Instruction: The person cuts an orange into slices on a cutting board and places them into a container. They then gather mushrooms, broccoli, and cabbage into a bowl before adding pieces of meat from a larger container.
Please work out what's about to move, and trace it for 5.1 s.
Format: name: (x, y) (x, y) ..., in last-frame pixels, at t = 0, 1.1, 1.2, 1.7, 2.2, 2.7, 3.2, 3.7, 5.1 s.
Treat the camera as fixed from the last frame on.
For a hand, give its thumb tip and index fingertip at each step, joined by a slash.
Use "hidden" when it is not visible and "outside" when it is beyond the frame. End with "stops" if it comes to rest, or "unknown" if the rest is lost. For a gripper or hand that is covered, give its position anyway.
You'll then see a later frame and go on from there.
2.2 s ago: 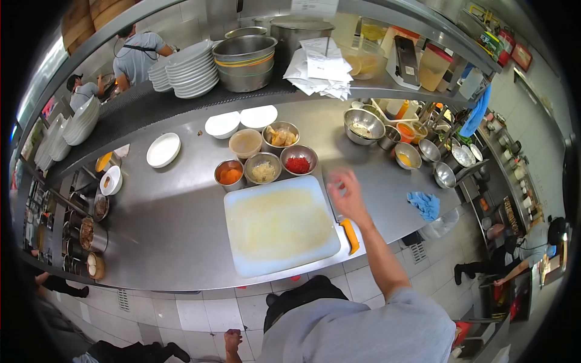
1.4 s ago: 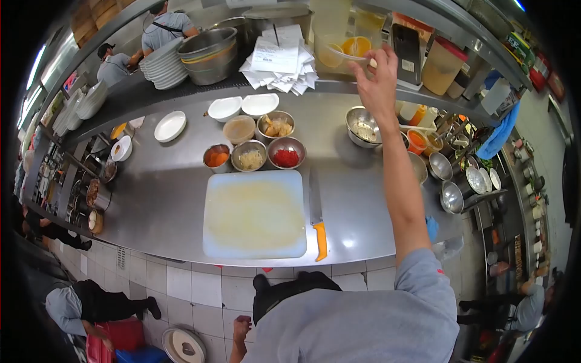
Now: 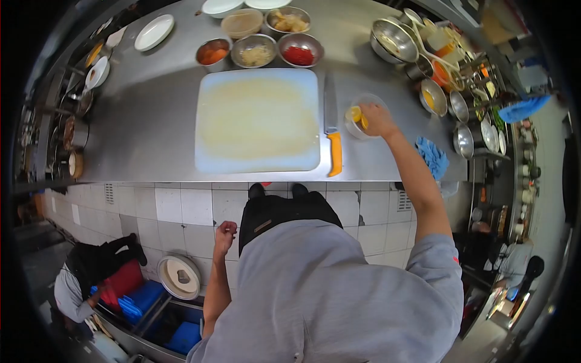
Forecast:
orange half: (365, 120) (267, 132) (268, 132) (270, 132) (269, 133) (269, 133) (270, 133) (270, 132) (265, 133)
knife with orange handle: (332, 129) (329, 118) (333, 123) (334, 127) (347, 138) (422, 179) (437, 160) (434, 179) (313, 158)
left hand: (234, 225)/(235, 226) (257, 138)/(252, 125) (260, 135)/(256, 126) (261, 123)/(260, 123) (233, 123)/(233, 123) (207, 136)/(204, 127) (270, 153)/(269, 115) (276, 144)/(272, 114) (247, 142)/(250, 126)
right hand: (365, 125)/(363, 108) (312, 144)/(324, 124) (331, 152)/(343, 135) (336, 152)/(341, 135) (351, 169)/(352, 157) (414, 205)/(421, 200) (429, 187)/(437, 179) (427, 194)/(428, 193) (336, 192)/(336, 185)

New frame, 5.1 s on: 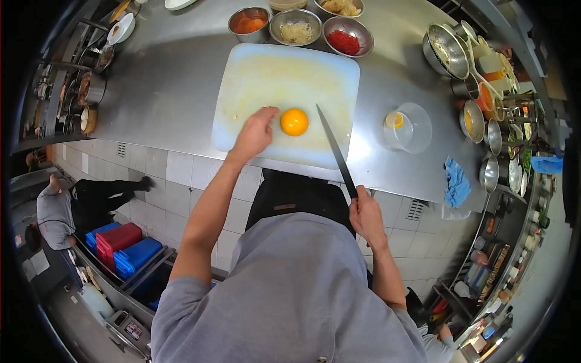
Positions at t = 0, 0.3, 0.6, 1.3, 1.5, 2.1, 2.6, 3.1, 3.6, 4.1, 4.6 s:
knife with orange handle: (339, 157) (337, 157) (331, 157) (335, 163) (334, 163) (336, 173) (342, 181) (368, 217) (368, 223) (372, 185) (335, 156)
orange end piece: hidden hidden hidden hidden hidden (310, 122) (318, 119) (347, 133) (532, 232) hidden hidden
left hand: (272, 128)/(279, 111) (266, 124)/(265, 109) (297, 136)/(296, 111) (298, 134)/(302, 112) (297, 133)/(302, 112) (298, 133)/(300, 112) (316, 112)/(315, 111) (345, 130)/(344, 129) (520, 217)/(516, 210) (398, 93)/(399, 87) (297, 130)/(299, 112)
right hand: (355, 202)/(358, 195) (354, 203)/(356, 192) (349, 205)/(351, 196) (353, 210)/(357, 198) (352, 211)/(356, 198) (355, 222)/(358, 210) (364, 228)/(367, 220) (370, 236)/(375, 224) (370, 242)/(373, 231) (377, 227)/(382, 219) (353, 202)/(356, 195)

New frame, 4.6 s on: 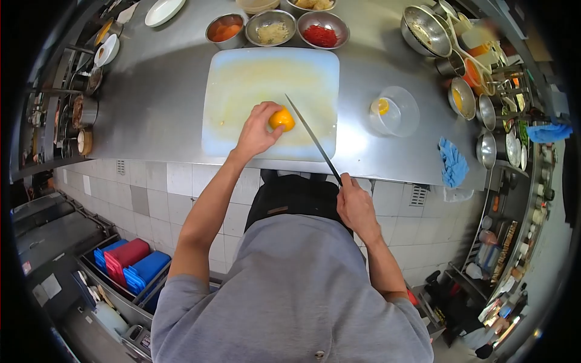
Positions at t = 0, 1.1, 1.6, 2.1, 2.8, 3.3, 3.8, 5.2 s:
orange half: (281, 119) (282, 121) (283, 120) (282, 122) (284, 120) (278, 123) (273, 127) (381, 103)
knife with orange handle: (320, 147) (296, 125) (323, 168) (313, 154) (321, 166) (336, 181) (347, 178) (340, 168)
left hand: (281, 127)/(280, 109) (282, 126)/(283, 110) (281, 127)/(280, 112) (280, 128)/(280, 112) (280, 128)/(280, 111) (279, 135)/(272, 114) (282, 136)/(272, 114) (395, 123)/(393, 87)
right hand: (343, 191)/(345, 184) (318, 166)/(319, 154) (348, 217)/(349, 204) (339, 201)/(342, 190) (346, 214)/(347, 199) (360, 221)/(362, 215) (366, 219)/(369, 213) (357, 202)/(361, 201)

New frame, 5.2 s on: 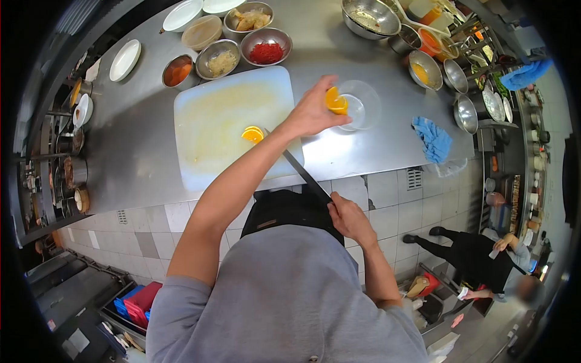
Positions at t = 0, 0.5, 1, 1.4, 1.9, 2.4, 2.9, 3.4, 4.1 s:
clear plastic container: (356, 105) (356, 105) (356, 105) (356, 105) (356, 105) (356, 105) (360, 107) (374, 100) outside
orange half: (337, 102) (363, 112) (363, 112) (363, 112) (363, 112) (363, 112) (363, 112) (377, 112) outside
knife with orange handle: (307, 177) (319, 172) (291, 166) (286, 165) (286, 166) (295, 145) (317, 110) stops
orange slices: (253, 135) (257, 139) (259, 146) (257, 145) (258, 144) (264, 135) stops
left hand: (346, 119)/(336, 83) (248, 138)/(252, 130) (252, 147)/(250, 142) (249, 146)/(249, 141) (249, 144)/(249, 141) (253, 160)/(245, 141) (256, 146)/(247, 127) (229, 162)/(220, 148) (270, 158)/(264, 142)
right hand: (332, 206)/(336, 203) (340, 207)/(344, 207) (318, 199)/(322, 197) (312, 199)/(315, 196) (313, 198)/(313, 193) (305, 171)/(308, 169) (346, 139)/(353, 126) (393, 120)/(395, 116) unknown

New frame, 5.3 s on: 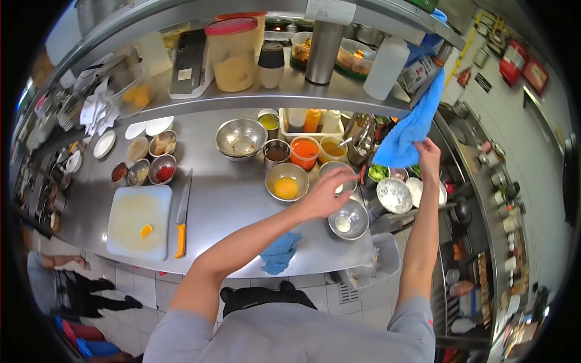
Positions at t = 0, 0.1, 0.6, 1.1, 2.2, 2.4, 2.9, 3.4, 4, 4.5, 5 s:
long blue towel: (410, 132) (419, 131) (443, 118) (431, 121) (312, 131) stops
white paper order ticket: (330, 10) (330, 10) (330, 10) (330, 10) (186, 33) (82, 90) (72, 77) stops
left hand: (350, 194)/(357, 176) (380, 172)/(381, 155) (424, 164)/(420, 158) (361, 211)/(360, 208) (160, 284)/(160, 281) (144, 288)/(143, 285) (129, 297)/(129, 295) (132, 295)/(132, 292) (140, 294)/(140, 292) (143, 288)/(144, 286) (142, 281)/(142, 279)
right hand: (414, 142)/(418, 132) (424, 140)/(424, 133) (433, 136)/(434, 128) (431, 133)/(429, 137) (184, 54)/(188, 55) (84, 104)/(89, 103) (71, 82)/(76, 81) (71, 90)/(78, 85) (161, 213)/(162, 212) (229, 234)/(230, 235) (312, 226)/(321, 219)

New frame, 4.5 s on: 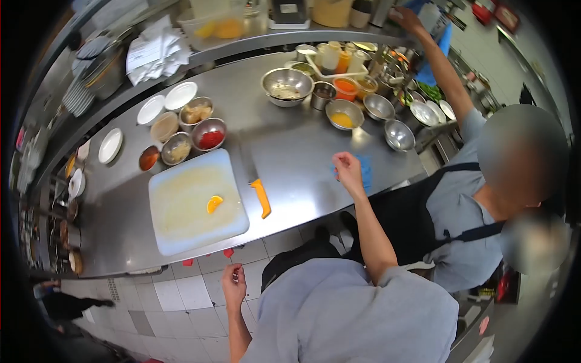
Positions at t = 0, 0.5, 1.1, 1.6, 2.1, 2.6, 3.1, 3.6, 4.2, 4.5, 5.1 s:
empty steel bowl: (399, 135) (400, 135) (396, 140) (407, 135) (436, 144) (421, 125) (270, 197) (190, 286) (121, 289) (109, 309) (82, 322)
left hand: (241, 269)/(241, 266) (237, 261)/(236, 258) (257, 240)/(257, 237) (276, 249)/(275, 245) (275, 250)/(275, 246) (283, 251)/(282, 247) (246, 281)/(241, 277) (182, 308)/(186, 313) (123, 309)/(125, 314) (114, 327)/(116, 331) (85, 335)/(87, 338)
right hand: (334, 159)/(334, 160) (383, 143)/(388, 136) (392, 149)/(393, 147) (404, 143)/(405, 142) (434, 151)/(432, 148) (418, 140)/(420, 139) (290, 229)/(286, 225) (208, 300)/(202, 298) (118, 281)/(113, 283) (102, 301)/(99, 303) (70, 316)/(68, 316)

